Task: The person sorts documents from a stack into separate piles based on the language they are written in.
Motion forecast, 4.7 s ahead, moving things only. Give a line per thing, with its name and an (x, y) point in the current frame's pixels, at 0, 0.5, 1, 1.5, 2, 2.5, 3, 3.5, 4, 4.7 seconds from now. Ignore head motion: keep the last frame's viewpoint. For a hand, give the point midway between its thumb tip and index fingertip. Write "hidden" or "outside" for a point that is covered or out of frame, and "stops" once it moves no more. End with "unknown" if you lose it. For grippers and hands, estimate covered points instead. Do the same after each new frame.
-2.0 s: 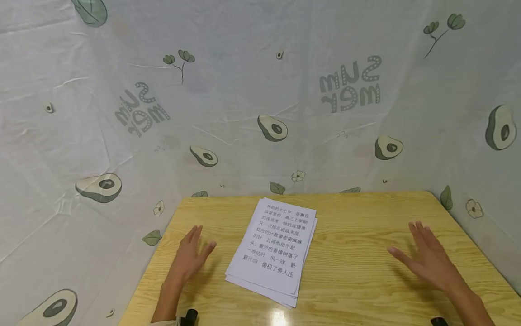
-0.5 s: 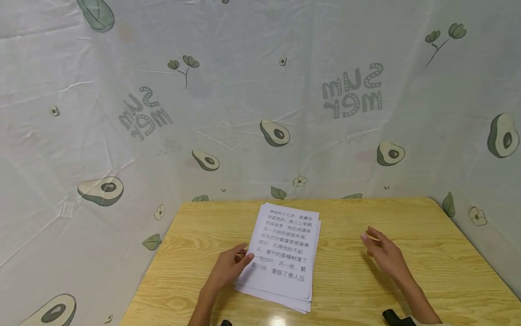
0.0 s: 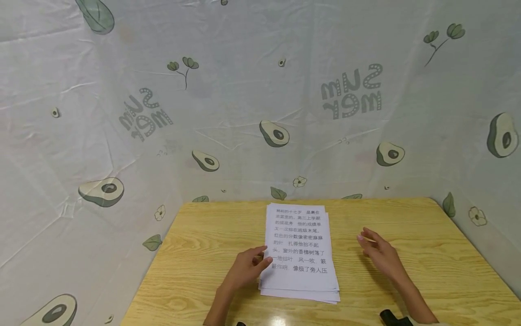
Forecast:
stack of printed papers: (299, 251) (311, 248) (311, 248) (306, 250) (301, 248) stops
sheet with Chinese text: (299, 245) (310, 243) (310, 243) (304, 244) (299, 244) stops
left hand: (275, 252) (287, 254) (284, 235) (281, 233) (278, 235) (274, 237) stops
right hand: (366, 233) (356, 233) (344, 234) (336, 242) (332, 240) (337, 244) (334, 247) stops

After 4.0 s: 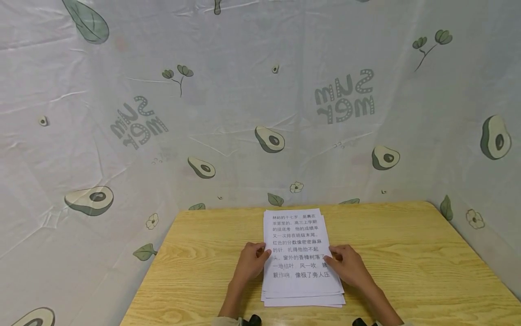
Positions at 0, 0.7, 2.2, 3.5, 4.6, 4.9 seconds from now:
sheet with Chinese text: (297, 251) (297, 250) (297, 248) (273, 247) (239, 249) (232, 252)
left hand: (273, 248) (273, 247) (272, 243) (246, 249) (214, 252) (207, 254)
right hand: (331, 253) (332, 253) (331, 247) (310, 256) (276, 255) (268, 257)

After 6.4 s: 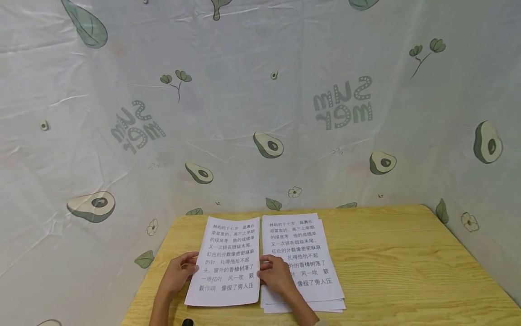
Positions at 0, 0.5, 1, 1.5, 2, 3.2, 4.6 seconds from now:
sheet with Chinese text: (228, 260) (220, 269) stops
left hand: (203, 261) (200, 255) (226, 251) (250, 250) (266, 249) (271, 257) (272, 253)
right hand: (263, 266) (267, 261) (288, 258) (314, 254) (331, 253) stops

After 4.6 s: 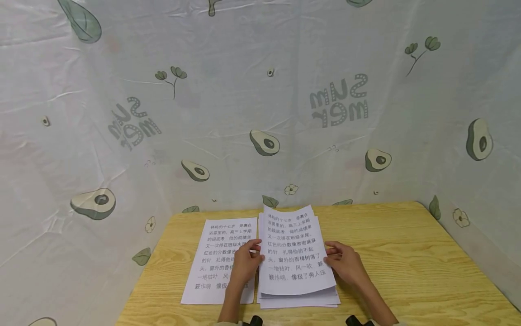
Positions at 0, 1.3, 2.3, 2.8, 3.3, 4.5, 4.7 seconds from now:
sheet with Chinese text: (293, 251) (287, 246) (253, 253) (238, 256) (228, 257) stops
left hand: (268, 249) (260, 248) (228, 253) (213, 256) (203, 256) stops
right hand: (330, 251) (324, 252) (289, 257) (273, 259) (261, 261) stops

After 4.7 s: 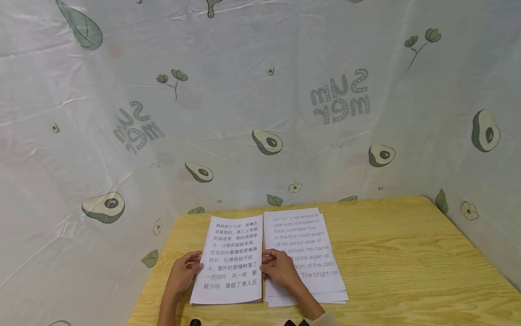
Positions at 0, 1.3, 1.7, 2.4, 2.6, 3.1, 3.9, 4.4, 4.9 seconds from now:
left hand: (206, 258) (238, 249) (258, 245) (272, 245) (272, 247) (273, 248) (275, 247) (273, 242) (276, 242)
right hand: (266, 259) (301, 252) (322, 247) (337, 248) (337, 250) (334, 251) (334, 248) (337, 243) (340, 242)

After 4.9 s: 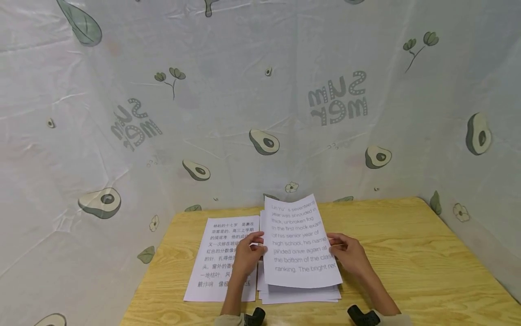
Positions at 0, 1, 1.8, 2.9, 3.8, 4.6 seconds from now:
sheet with English text: (299, 242) (332, 244) (357, 245) (371, 251) stops
left hand: (271, 241) (303, 244) (326, 244) (342, 248) (321, 243) (267, 241)
right hand: (334, 242) (369, 243) (394, 245) (410, 249) (401, 242) (342, 243)

